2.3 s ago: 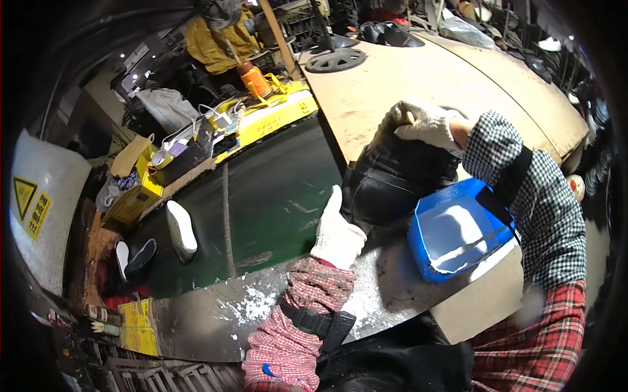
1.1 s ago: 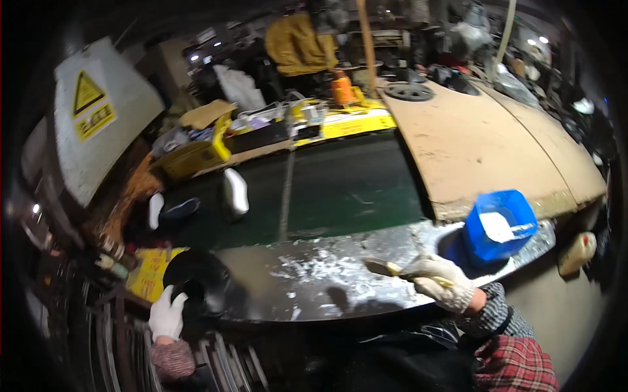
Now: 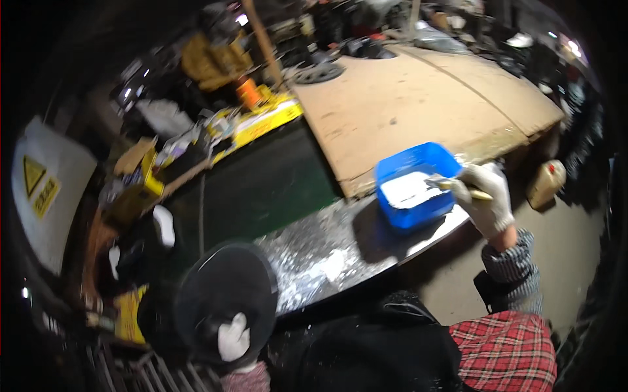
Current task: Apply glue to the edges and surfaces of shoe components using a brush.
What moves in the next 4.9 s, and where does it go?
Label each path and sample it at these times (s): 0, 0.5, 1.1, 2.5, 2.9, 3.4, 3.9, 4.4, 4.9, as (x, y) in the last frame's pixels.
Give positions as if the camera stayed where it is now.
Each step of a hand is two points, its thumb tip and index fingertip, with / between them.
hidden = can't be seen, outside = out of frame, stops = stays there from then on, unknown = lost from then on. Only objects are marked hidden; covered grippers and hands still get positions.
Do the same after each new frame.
wooden-handled glue brush: (453, 187) (288, 251) (266, 351) (304, 290) (265, 292) (257, 313) (277, 277) (442, 157) (345, 240)
black shoe upper: (227, 299) (247, 309) (258, 283) (155, 242) stops
olive shoe with white sole: hidden hidden hidden hidden hidden outside outside (251, 306) (248, 322)
left hand: (231, 313)/(238, 310) (250, 321)/(243, 307) (242, 298)/(250, 306) outside outside outside outside (230, 338)/(257, 314) (234, 352)/(281, 344)
right hand: (454, 184)/(461, 184) (298, 245)/(293, 243) (290, 350)/(276, 340) (319, 280)/(320, 273) (267, 289)/(269, 276) (260, 315)/(260, 305) (286, 279)/(282, 269) (438, 148)/(443, 154) (371, 225)/(363, 223)

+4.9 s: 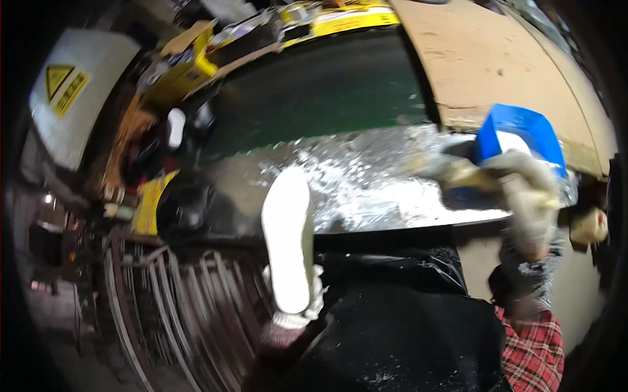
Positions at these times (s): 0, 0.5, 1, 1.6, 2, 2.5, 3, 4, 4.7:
wooden-handled glue brush: (461, 174) (311, 242) (290, 237) (344, 164) (323, 219) (275, 188) (339, 201) (559, 158) (364, 182)
olive shoe with white sole: (289, 238) (301, 235) (292, 243) (303, 246) (300, 247) (273, 228) (192, 124) stops
black shoe upper: hidden hidden hidden hidden hidden hidden hidden (258, 187) (269, 219)
left hand: (260, 267)/(319, 271) (283, 264)/(323, 256) (276, 258)/(298, 252) (281, 268)/(309, 252) (282, 269)/(313, 255) (257, 245)/(279, 236) (180, 217)/(173, 202) (266, 210)/(264, 191) (284, 235)/(282, 217)
right hand: (501, 171)/(488, 164) (336, 233)/(330, 221) (292, 239)/(302, 235) (361, 160)/(359, 151) (360, 240)/(333, 229) (286, 197)/(266, 189) (362, 216)/(352, 202) (564, 158)/(565, 157) (383, 176)/(377, 168)

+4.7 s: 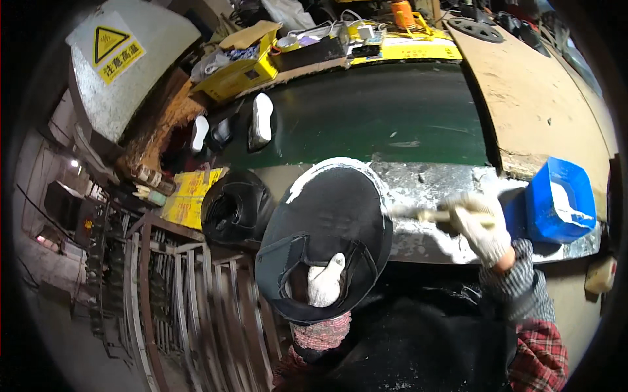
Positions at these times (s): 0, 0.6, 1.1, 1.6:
wooden-handled glue brush: (432, 216) (418, 287) (485, 170) (461, 238)
black shoe upper: (325, 238) (364, 212) (345, 233) (301, 139)
left hand: (339, 256)/(337, 238) (351, 266)/(356, 252) (348, 266)/(357, 258) (325, 163)/(328, 159)
right hand: (450, 212)/(444, 204) (448, 294)/(437, 285) (505, 208)/(502, 185) (477, 255)/(478, 237)

